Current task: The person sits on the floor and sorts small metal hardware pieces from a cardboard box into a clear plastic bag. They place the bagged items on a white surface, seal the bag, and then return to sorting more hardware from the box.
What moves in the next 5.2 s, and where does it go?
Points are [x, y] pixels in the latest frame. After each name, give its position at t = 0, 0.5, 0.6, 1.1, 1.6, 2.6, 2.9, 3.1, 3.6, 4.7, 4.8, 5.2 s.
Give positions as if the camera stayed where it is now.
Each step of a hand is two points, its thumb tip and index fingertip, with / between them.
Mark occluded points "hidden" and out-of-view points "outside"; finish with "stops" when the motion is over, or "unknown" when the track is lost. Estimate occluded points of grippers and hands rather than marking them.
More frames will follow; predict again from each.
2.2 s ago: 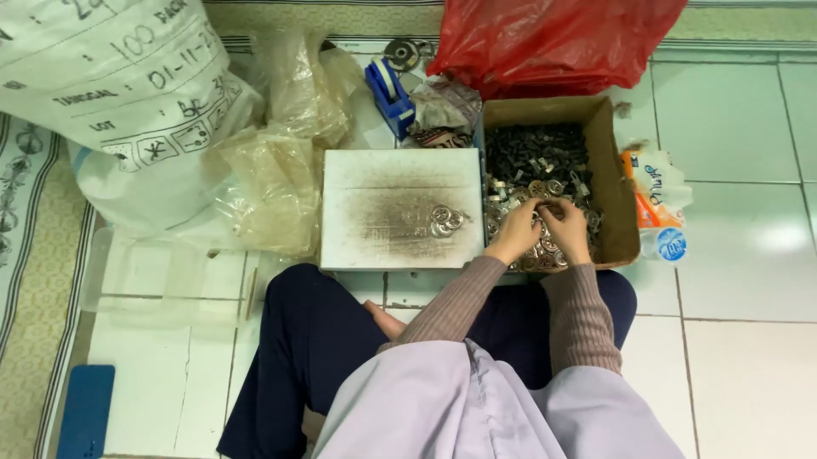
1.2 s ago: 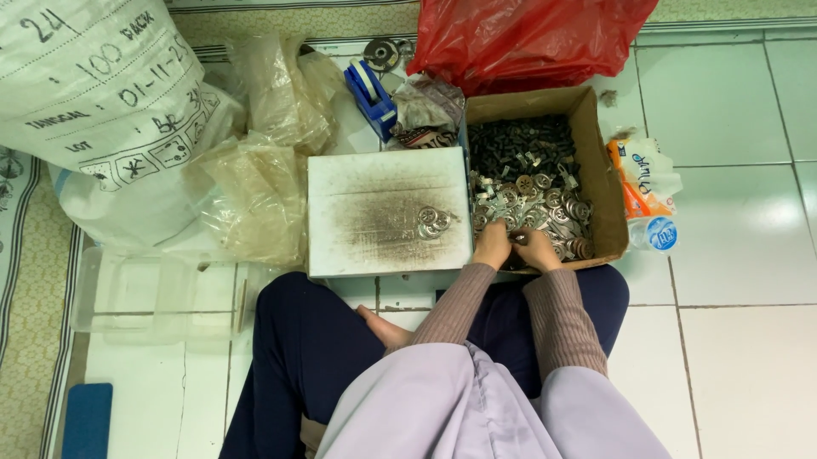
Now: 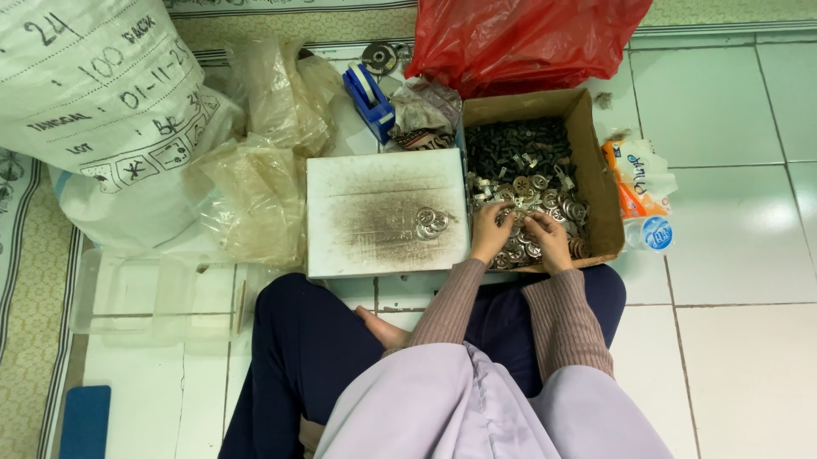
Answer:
round silver metal hardware piece: [518, 215] [526, 217] [526, 217] [511, 223] [436, 218] [428, 221] stops
left hand: [514, 210]/[510, 204] [526, 216]/[522, 219] [526, 217]/[525, 218] [509, 227]/[506, 226] [430, 216]/[425, 214] [476, 210]/[472, 198] [498, 230]/[505, 208] [496, 244]/[500, 219] [496, 237]/[498, 231] [512, 214]/[507, 208] stops
right hand: [524, 217]/[525, 212] [529, 216]/[531, 211] [529, 217]/[533, 209] [512, 221]/[518, 216] [439, 216]/[446, 214] [497, 195]/[498, 194] [508, 221]/[516, 214] [502, 237]/[506, 217] [503, 233]/[508, 220] [515, 213]/[517, 211] [516, 216]/[522, 210] [509, 213]/[518, 205]

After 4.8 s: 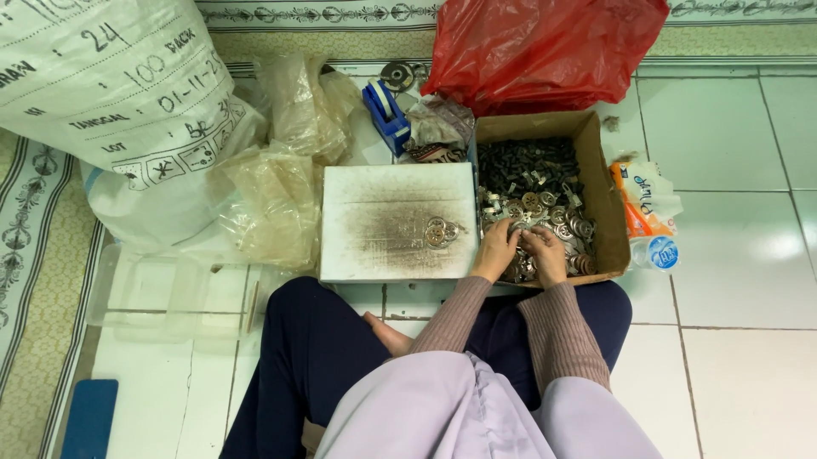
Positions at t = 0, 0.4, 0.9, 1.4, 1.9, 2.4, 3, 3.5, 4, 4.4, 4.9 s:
round silver metal hardware piece: [521, 229] [516, 226] [449, 225] [431, 227] [434, 229] stops
round silver metal hardware piece: hidden hidden hidden hidden hidden hidden hidden hidden [517, 231] [516, 229] [497, 226]
left hand: [521, 228]/[516, 221] [517, 229]/[515, 223] [445, 224]/[438, 224] [431, 232]/[419, 228] [465, 214]/[450, 200] [513, 237]/[511, 221] [509, 243]/[509, 235] [507, 237]/[506, 232] [516, 227]/[510, 217] [515, 238]/[515, 232] [496, 232]/[496, 225]
right hand: [524, 231]/[529, 225] [517, 227]/[526, 221] [451, 226]/[459, 219] [440, 236]/[442, 229] [496, 203]/[498, 199] [500, 250]/[504, 240] [502, 254]/[508, 248] [510, 241]/[513, 231] [521, 227]/[521, 225] [518, 233]/[521, 224] [502, 229]/[509, 221]

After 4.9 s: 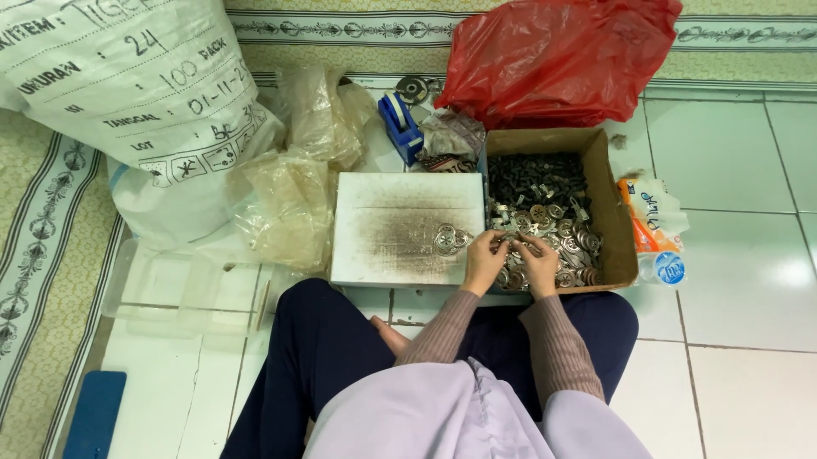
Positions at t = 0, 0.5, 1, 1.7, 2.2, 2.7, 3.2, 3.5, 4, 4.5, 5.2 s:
round silver metal hardware piece: [508, 237] [446, 233] [444, 235] [448, 235] [448, 235] [448, 235] [448, 235] [448, 235] [448, 235] hidden hidden
round silver metal hardware piece: hidden hidden hidden hidden hidden [526, 241] [527, 232] [528, 235] [526, 231] [466, 234] [446, 231]
left hand: [508, 242]/[507, 235] [442, 238]/[438, 231] [436, 241]/[431, 237] [522, 252]/[527, 227] [510, 264]/[511, 260] [522, 252]/[522, 239] [525, 231]/[518, 227] [530, 233]/[522, 229] [526, 232]/[522, 226] [461, 231]/[456, 230] [442, 233]/[433, 234]
right hand: [513, 239]/[520, 232] [446, 238]/[450, 230] [443, 241]/[448, 231] [526, 234]/[529, 232] [519, 246]/[523, 239] [526, 241]/[534, 237] [539, 229]/[539, 225] [532, 234]/[529, 232] [531, 234]/[529, 235] [467, 238]/[473, 232] [450, 240]/[455, 237]

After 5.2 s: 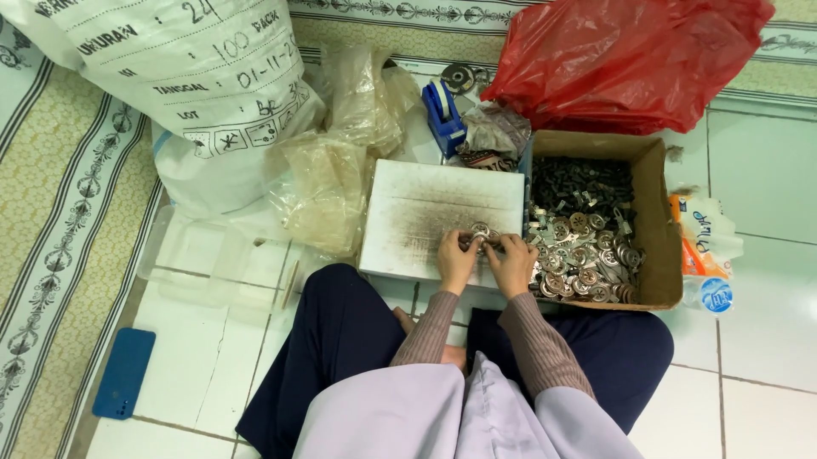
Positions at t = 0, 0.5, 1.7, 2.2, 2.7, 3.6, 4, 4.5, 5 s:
round silver metal hardware piece: hidden hidden hidden [566, 247] [570, 245] [578, 250] [578, 250] [562, 244] [484, 234]
left hand: [479, 238]/[470, 238] [550, 238]/[548, 225] [549, 262]/[550, 262] [568, 247]/[564, 241] [570, 246]/[564, 237] [584, 264]/[578, 247] [582, 265]/[579, 250] [562, 250]/[558, 241] [484, 238]/[476, 234]
right hand: [485, 246]/[491, 243] [563, 226]/[564, 222] [551, 260]/[559, 252] [572, 250]/[574, 243] [581, 251]/[585, 244] [587, 252]/[587, 243] [589, 252]/[587, 246] [568, 245]/[569, 240] [493, 241]/[497, 237]

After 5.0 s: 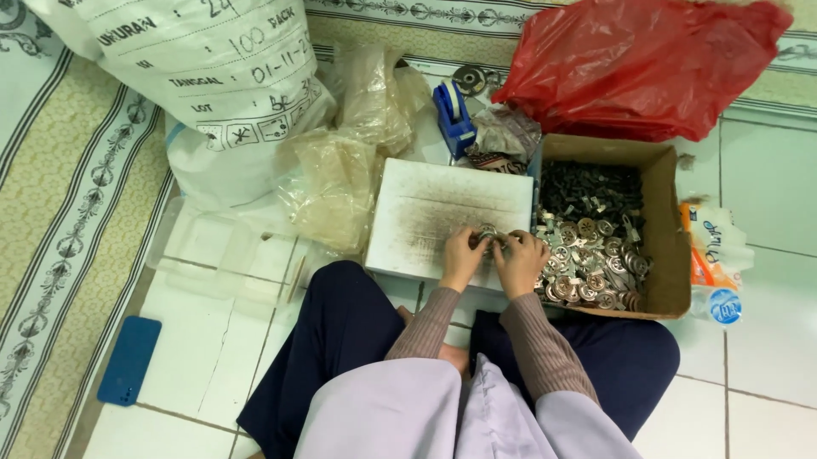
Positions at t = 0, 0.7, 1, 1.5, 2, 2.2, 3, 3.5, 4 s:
small clear plastic bag: hidden hidden hidden hidden hidden [325, 212] [318, 218] [361, 221] [416, 212]
left hand: [489, 240]/[481, 235] [484, 242]/[483, 227] [480, 240]/[478, 223] [354, 222]/[333, 211] [325, 227]/[305, 221] [325, 228]/[307, 222] [318, 231]/[311, 228] [345, 224]/[348, 241] [406, 216]/[407, 235]
right hand: [497, 244]/[502, 240] [485, 248]/[485, 227] [484, 244]/[488, 226] [400, 228]/[400, 214] [339, 237]/[334, 215] [343, 230]/[340, 225] [323, 229]/[333, 200] [378, 215]/[379, 209] [434, 220]/[438, 193]

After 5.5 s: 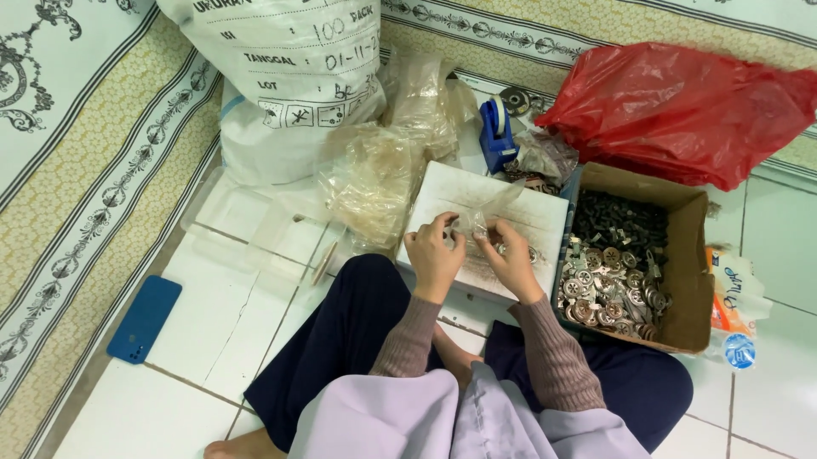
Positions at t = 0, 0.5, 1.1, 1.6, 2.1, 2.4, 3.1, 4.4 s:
small clear plastic bag: [483, 217] [409, 208] [481, 224] [484, 225] [488, 232] [482, 234] [456, 229] [475, 231]
bunch of round silver metal pieces: [513, 251] [515, 253] [517, 254] [518, 254] [532, 231] [529, 221] [523, 227] [559, 222]
left hand: [454, 232]/[456, 217] [386, 209]/[383, 203] [472, 225]/[468, 220] [471, 219]/[464, 216] [477, 220]/[469, 218] [482, 225]/[475, 224] [500, 233]/[494, 233] [511, 219]/[507, 214]
right hand: [471, 236]/[475, 230] [495, 238]/[517, 220] [511, 251]/[513, 239] [506, 249]/[515, 252] [546, 216]/[532, 215] [521, 229]/[527, 210] [512, 232]/[525, 216] [555, 220]/[558, 215]

